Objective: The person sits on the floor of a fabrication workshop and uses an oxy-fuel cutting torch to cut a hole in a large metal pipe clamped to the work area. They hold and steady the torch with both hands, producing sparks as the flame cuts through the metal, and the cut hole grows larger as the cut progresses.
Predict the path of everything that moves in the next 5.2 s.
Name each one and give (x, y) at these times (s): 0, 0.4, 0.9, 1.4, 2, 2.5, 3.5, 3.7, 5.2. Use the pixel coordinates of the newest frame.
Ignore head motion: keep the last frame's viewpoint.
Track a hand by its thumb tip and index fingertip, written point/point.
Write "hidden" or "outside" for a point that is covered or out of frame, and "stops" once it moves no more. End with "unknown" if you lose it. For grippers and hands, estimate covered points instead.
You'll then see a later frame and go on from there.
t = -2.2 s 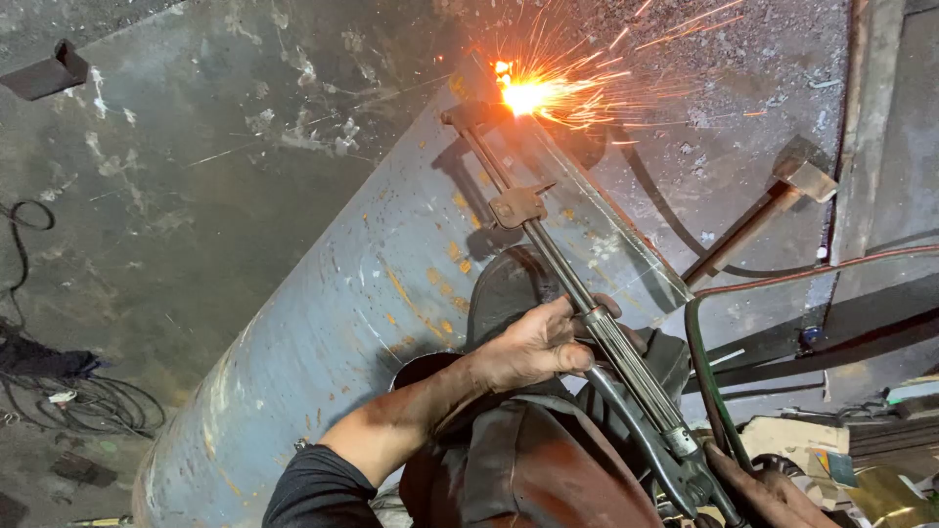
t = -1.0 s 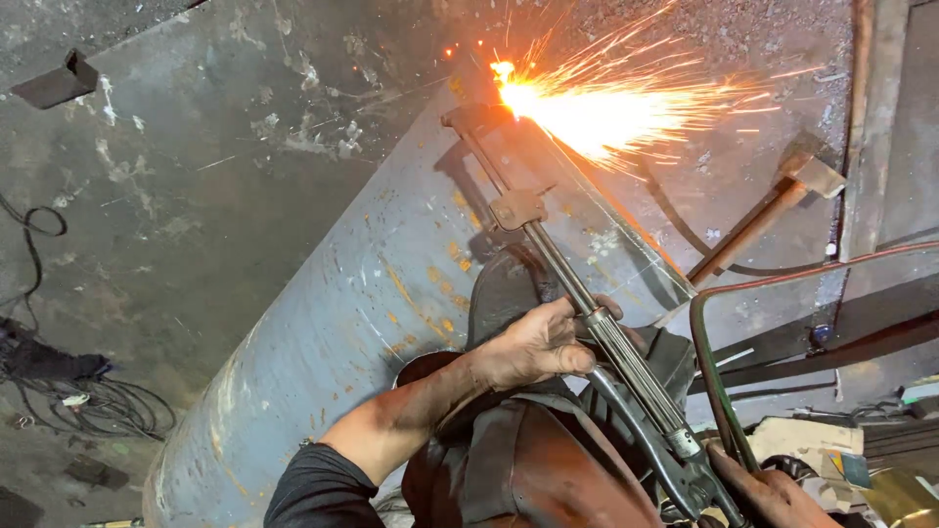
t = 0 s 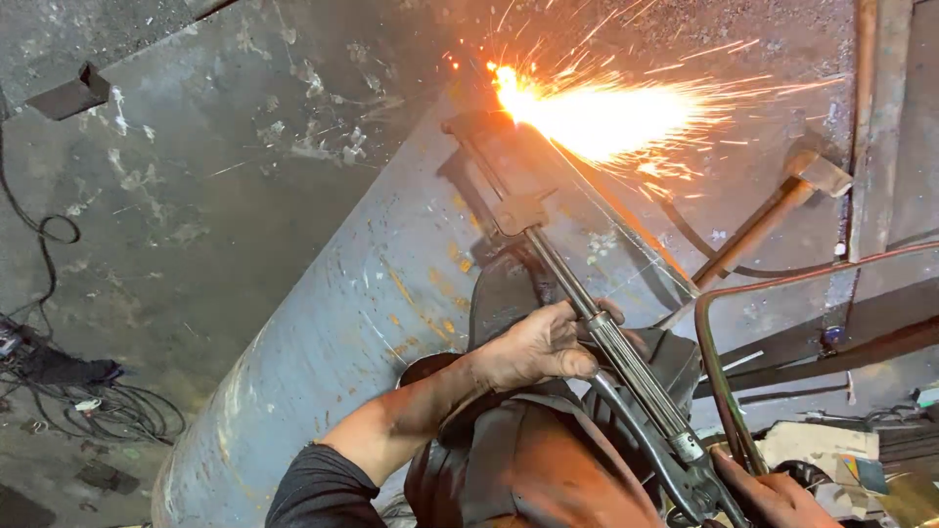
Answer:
right hand: (742, 509)/(722, 458) (742, 508)/(715, 456) (743, 510)/(717, 462) (739, 507)/(721, 464) (735, 508)/(705, 462) (733, 501)/(704, 455) (729, 503)/(703, 459) (731, 505)/(707, 460) (722, 503)/(699, 461)

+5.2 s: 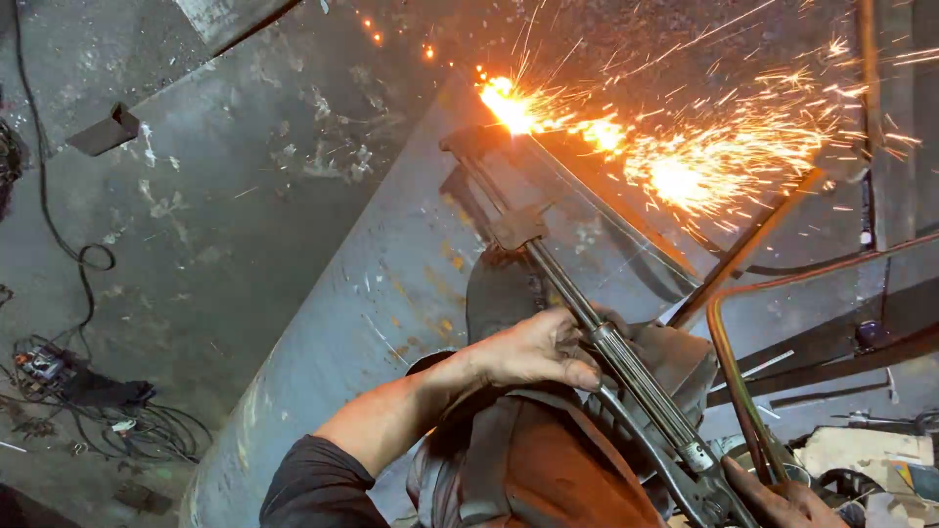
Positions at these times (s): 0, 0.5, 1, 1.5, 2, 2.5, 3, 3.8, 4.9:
right hand: (754, 511)/(726, 467) (749, 494)/(718, 460) (752, 484)/(714, 456) (763, 494)/(723, 465) (756, 500)/(716, 463) (745, 495)/(710, 457) (755, 493)/(724, 460) (743, 491)/(703, 456) (729, 473)/(708, 450)

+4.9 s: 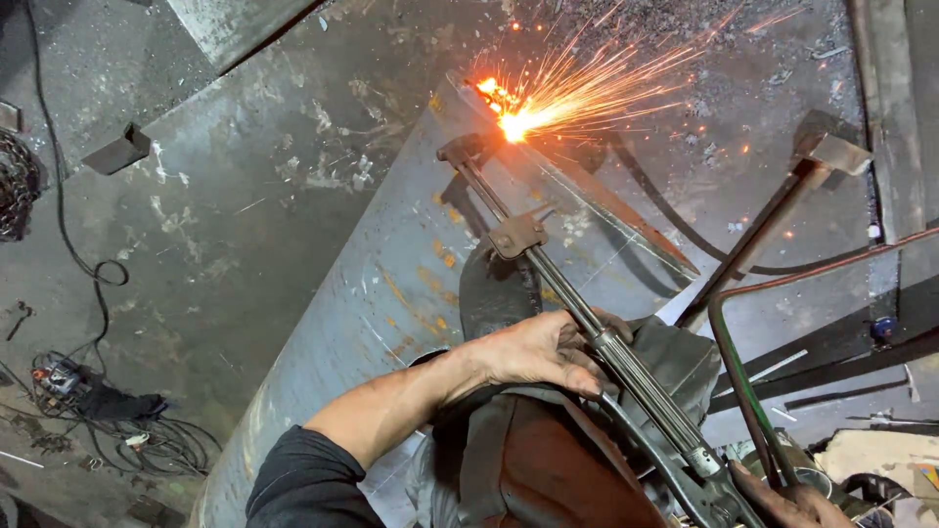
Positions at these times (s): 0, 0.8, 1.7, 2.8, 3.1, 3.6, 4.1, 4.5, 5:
oxy-fuel cutting torch: (591, 324) (584, 340) (597, 334) (600, 299) stops
left hand: (591, 390)/(624, 331) (616, 465)/(624, 335) (612, 408)/(615, 320) (599, 353)/(585, 302) (594, 351)/(588, 300) (593, 349)/(593, 298) (581, 337)/(595, 294) (581, 337)/(585, 294) (582, 340)/(603, 291)
right hand: (754, 484)/(731, 460) (735, 502)/(729, 432) (721, 490)/(720, 425) (732, 476)/(738, 412) (732, 476)/(733, 411) (727, 475)/(731, 411) (726, 479)/(728, 413) stops

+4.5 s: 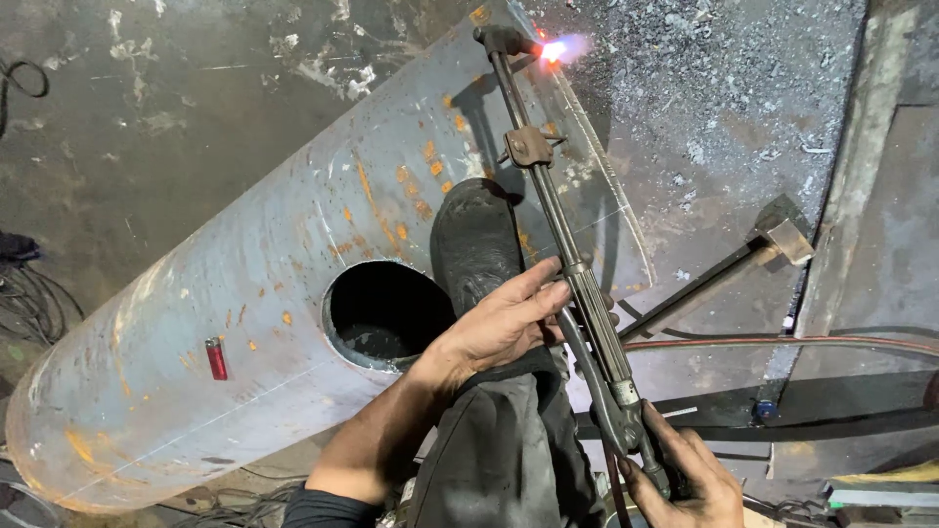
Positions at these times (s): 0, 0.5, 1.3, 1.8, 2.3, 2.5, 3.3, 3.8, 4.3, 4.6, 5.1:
left hand: (558, 287)/(563, 262) (561, 287)/(585, 260) (559, 284)/(574, 259) (559, 288)/(575, 261) (557, 286)/(577, 260) (555, 284)/(581, 260) (558, 284)/(579, 258) (558, 283)/(576, 260) (556, 282)/(572, 259) (556, 283)/(581, 262) (553, 284)/(584, 261)

